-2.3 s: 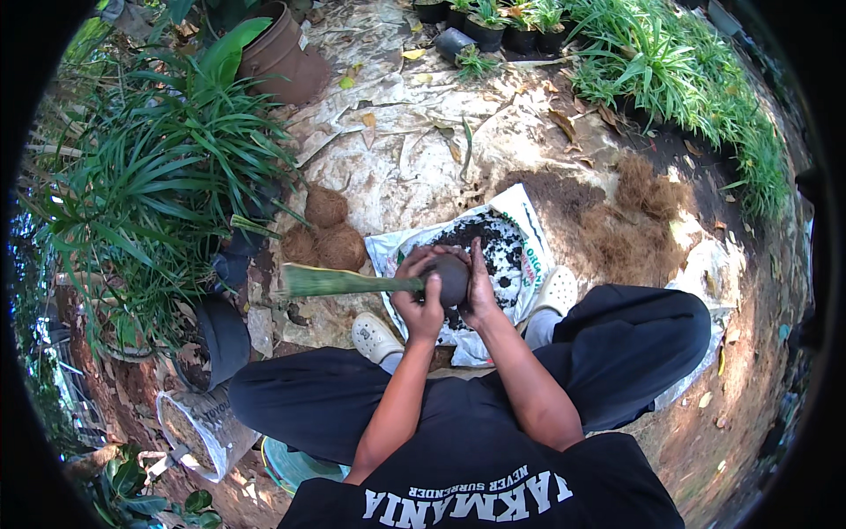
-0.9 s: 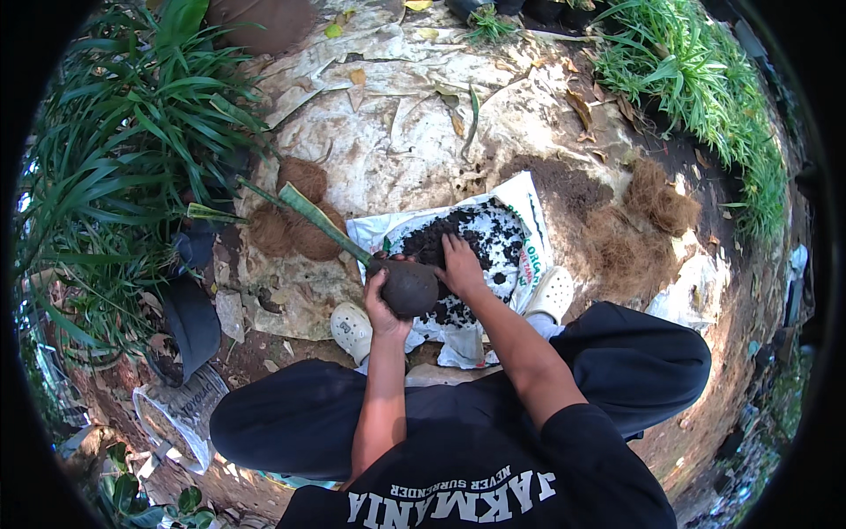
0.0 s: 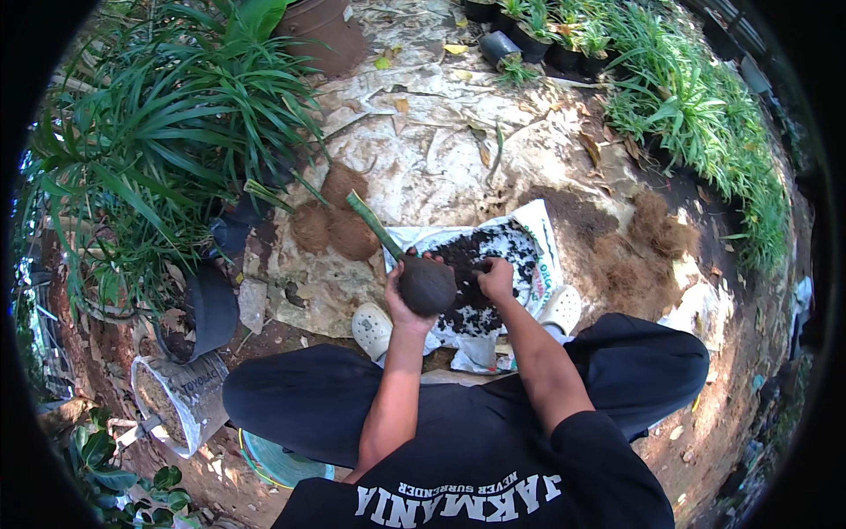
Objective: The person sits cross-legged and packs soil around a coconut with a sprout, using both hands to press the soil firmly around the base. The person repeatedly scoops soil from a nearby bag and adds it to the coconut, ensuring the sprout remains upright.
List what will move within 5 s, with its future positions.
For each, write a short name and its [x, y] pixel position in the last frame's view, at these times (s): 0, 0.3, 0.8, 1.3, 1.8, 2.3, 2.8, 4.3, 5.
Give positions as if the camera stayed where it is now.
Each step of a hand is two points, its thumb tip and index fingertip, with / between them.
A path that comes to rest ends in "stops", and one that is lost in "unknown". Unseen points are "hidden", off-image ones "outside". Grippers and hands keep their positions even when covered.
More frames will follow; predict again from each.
dark soil ball with green sprout: [426, 284] [435, 280] [439, 279] [448, 277] [448, 281] [460, 276] [461, 280] stops
left hand: [396, 265]/[413, 251] [402, 258]/[422, 244] [408, 254]/[431, 244] [425, 252]/[438, 251] [427, 253]/[438, 251] [467, 279]/[457, 250] [464, 293]/[457, 252] [470, 299]/[465, 255] [467, 302]/[459, 255]
right hand: [475, 274]/[480, 266] [478, 264]/[480, 257] [476, 272]/[478, 265] [489, 263]/[491, 260] [469, 302]/[471, 270] [478, 290]/[488, 261] [484, 293]/[491, 262] [478, 299]/[491, 275] [484, 297]/[491, 275]

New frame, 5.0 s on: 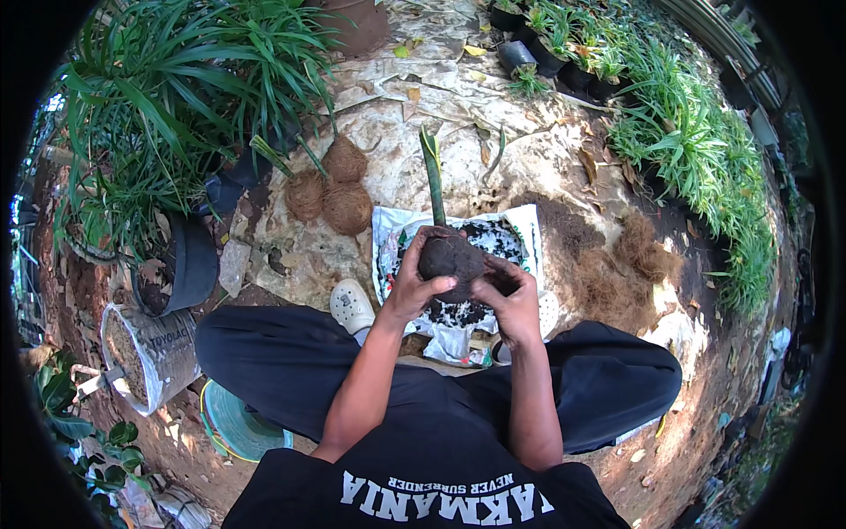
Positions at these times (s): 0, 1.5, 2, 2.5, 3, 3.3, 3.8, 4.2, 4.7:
dark soil ball with green sprout: [451, 264] [456, 271] [458, 276] [465, 281] [463, 285] [452, 296] [446, 285] [466, 271] [460, 268]
left hand: [453, 281]/[451, 236] [452, 292]/[456, 239] [449, 261]/[451, 226] [441, 251]/[465, 243] [439, 251]/[464, 249] [443, 266]/[456, 254] [431, 257]/[450, 246] [450, 250]/[457, 240] [444, 254]/[441, 238]
right hand: [470, 280]/[479, 262] [475, 272]/[482, 266] [485, 246]/[500, 222] [521, 253]/[513, 219] [525, 241]/[508, 220] [487, 246]/[507, 226] [468, 264]/[492, 227] [528, 260]/[481, 244] [511, 245]/[470, 237]

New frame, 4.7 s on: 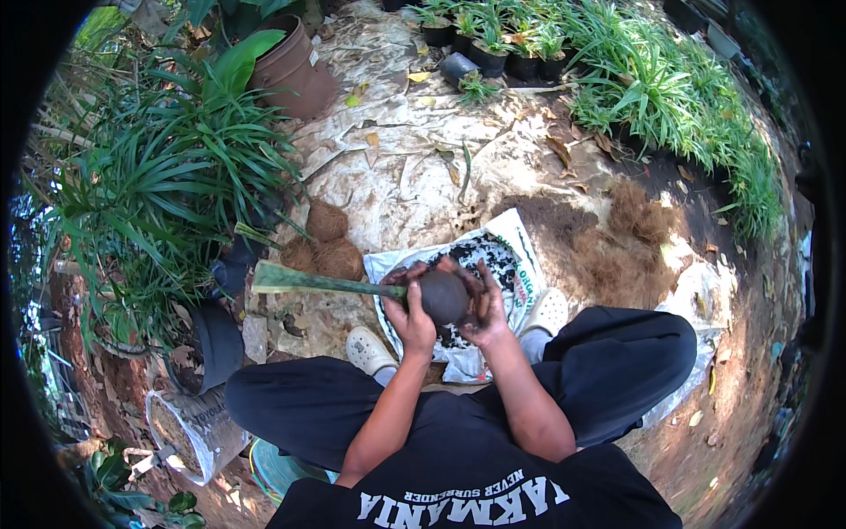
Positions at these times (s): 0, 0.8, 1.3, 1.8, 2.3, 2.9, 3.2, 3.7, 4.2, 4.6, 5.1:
dark soil ball with green sprout: [442, 295] [450, 303] [445, 303] [427, 307] [422, 301] [411, 306] [406, 303] [415, 301] stops
left hand: [420, 287]/[414, 273] [451, 294]/[454, 281] [444, 287]/[435, 271] [410, 287]/[398, 286] [401, 287]/[400, 282] [385, 290]/[388, 286] [373, 287]/[386, 280] [385, 280]/[397, 276] stops
right hand: [487, 259]/[447, 263] [470, 258]/[437, 274] [477, 266]/[438, 278] [461, 269]/[466, 271] [446, 298]/[444, 272] [452, 287]/[449, 285] [456, 279]/[459, 276] [461, 292]/[464, 288] [464, 287]/[464, 286] [468, 289]/[470, 283] [468, 294]/[470, 289]

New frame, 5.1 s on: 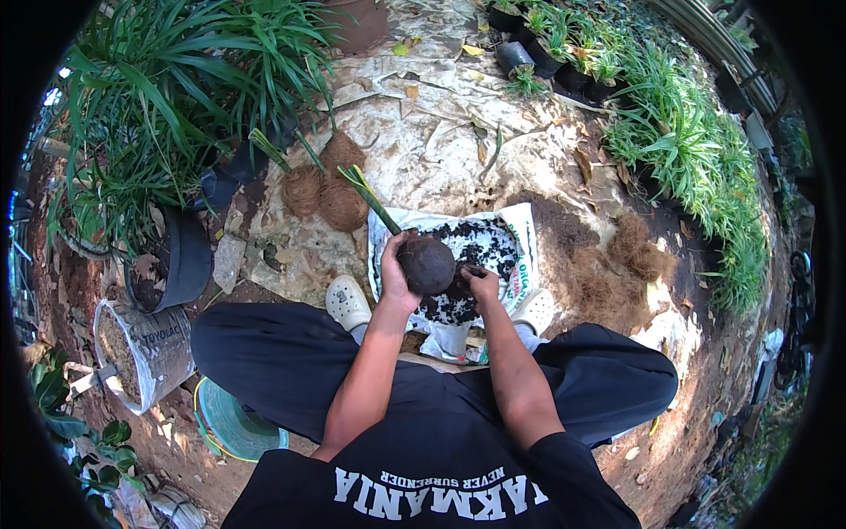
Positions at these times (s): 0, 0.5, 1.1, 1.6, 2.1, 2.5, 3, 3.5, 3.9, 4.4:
dark soil ball with green sprout: [427, 263] [435, 262] [433, 266] [447, 262] [456, 261] [459, 264] [462, 265] [457, 261] stops
left hand: [400, 233]/[417, 232] [414, 231]/[431, 233] [419, 235]/[438, 235] [435, 241]/[446, 229] [455, 260]/[460, 231] [457, 259]/[458, 232] [460, 269]/[457, 233] [457, 261]/[450, 223] [446, 250]/[449, 222] [460, 265]/[452, 223]
right hand: [462, 271]/[463, 267] [483, 243]/[473, 244] [433, 292]/[447, 255] [469, 267]/[467, 255] [463, 276]/[473, 256] [470, 271]/[476, 261] [478, 265]/[479, 262] [470, 270]/[475, 259] [458, 278]/[472, 257] [469, 269]/[474, 256]

